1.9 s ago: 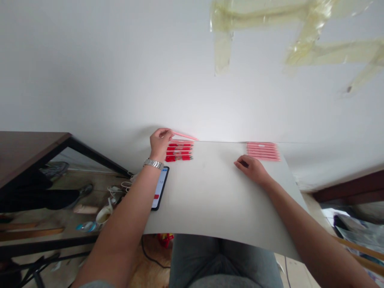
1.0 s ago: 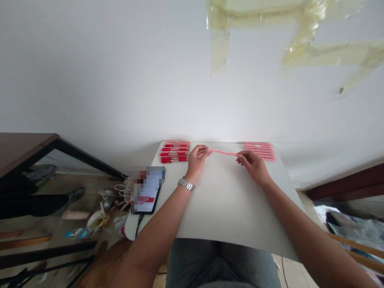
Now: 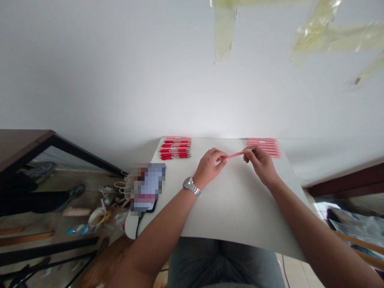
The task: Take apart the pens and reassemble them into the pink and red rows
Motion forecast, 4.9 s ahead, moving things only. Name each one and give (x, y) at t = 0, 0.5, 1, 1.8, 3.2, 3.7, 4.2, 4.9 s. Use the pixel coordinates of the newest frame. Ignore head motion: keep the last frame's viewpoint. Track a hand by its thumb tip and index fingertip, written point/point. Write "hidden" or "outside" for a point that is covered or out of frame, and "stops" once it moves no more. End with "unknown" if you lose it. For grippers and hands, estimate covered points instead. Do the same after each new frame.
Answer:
left hand: (228, 159)/(229, 158) (232, 161)/(232, 161) (226, 154)/(228, 154) (226, 153)/(229, 151) (224, 151)/(229, 154) stops
right hand: (246, 150)/(245, 154) (238, 154)/(238, 157) (241, 155)/(242, 158) (234, 161)/(234, 161) (235, 160)/(232, 165) (234, 160)/(232, 164) (232, 161)/(234, 164) (234, 159)/(230, 161)

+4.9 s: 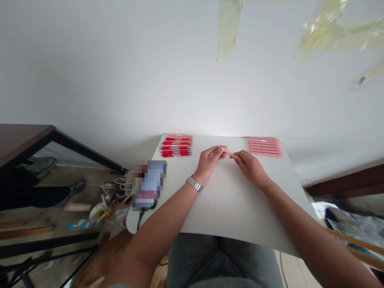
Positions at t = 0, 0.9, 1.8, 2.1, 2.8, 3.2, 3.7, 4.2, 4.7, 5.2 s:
pink pen (barrel): (231, 154) (232, 154) (232, 154) (233, 153) (232, 155) (232, 153) (233, 155) (234, 154) (241, 155) (242, 155)
pink pen grip section: hidden hidden hidden hidden hidden hidden hidden (224, 150) (224, 151) (216, 148)
left hand: (224, 148)/(229, 152) (225, 149)/(227, 148) (226, 150)/(227, 150) (225, 150)/(227, 150) (226, 150)/(227, 150) (225, 150)/(227, 150) (225, 150)/(227, 150) (223, 149)/(225, 149) (221, 148)/(223, 148) (214, 144)/(216, 145)
right hand: (234, 158)/(230, 159) (236, 156)/(232, 152) (234, 158)/(234, 157) (234, 157)/(233, 151) (234, 160)/(235, 157) (236, 156)/(231, 152) (234, 159)/(234, 157) (235, 156)/(232, 153) (238, 156)/(235, 155) (239, 156)/(237, 155)

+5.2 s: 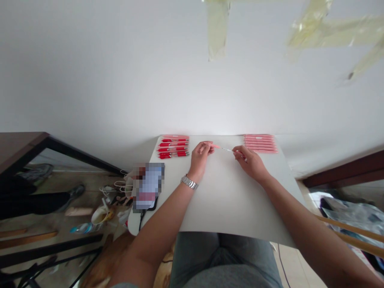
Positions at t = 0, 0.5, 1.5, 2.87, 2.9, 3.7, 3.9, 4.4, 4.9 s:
left hand: (210, 144)/(213, 144) (210, 145)/(209, 146) (210, 154)/(209, 154) (214, 149)/(214, 148) (215, 149)/(215, 147) (222, 153)/(222, 152) (222, 153)/(221, 153) (217, 148)/(214, 148) (215, 149)/(211, 145)

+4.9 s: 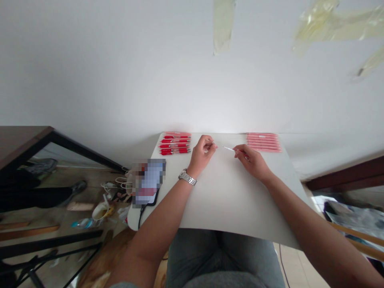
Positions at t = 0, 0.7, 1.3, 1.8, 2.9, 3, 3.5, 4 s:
white pen refill: (230, 149) (230, 149) (230, 149) (230, 149) (228, 149) (228, 150) (226, 150) (218, 142)
left hand: (217, 146)/(213, 142) (212, 147)/(213, 143) (209, 149)/(208, 148) (208, 149)/(208, 148) (224, 150)/(225, 148) (226, 152)/(227, 149) (227, 151)/(227, 150) (211, 139)/(211, 139)

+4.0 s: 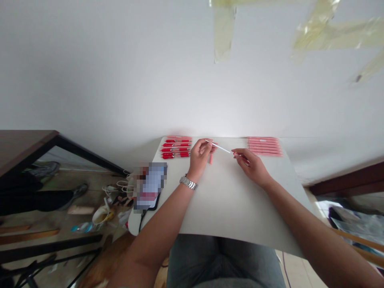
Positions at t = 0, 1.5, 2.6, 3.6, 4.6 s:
white pen refill: (219, 146) (204, 158) (205, 160) hidden hidden
left hand: (212, 143)/(212, 143) (207, 150)/(207, 148) (205, 150)/(207, 150) (228, 161)/(229, 158) (222, 156)/(224, 155)
right hand: (237, 157)/(233, 153) (238, 156)/(234, 149) (237, 156)/(235, 151) (233, 161)/(235, 160) (238, 157)/(234, 153)

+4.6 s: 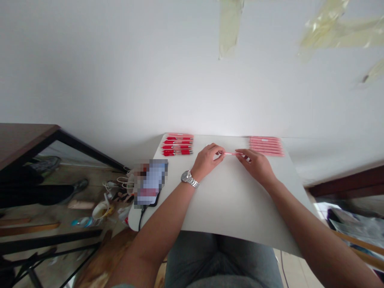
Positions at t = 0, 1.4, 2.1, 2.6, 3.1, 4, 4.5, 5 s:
left hand: (223, 155)/(225, 154) (211, 148)/(215, 148) (211, 149)/(214, 148) (211, 149)/(214, 148) (217, 153)/(218, 152) (216, 155)/(216, 154) (219, 156)/(218, 155) (219, 157)/(217, 155)

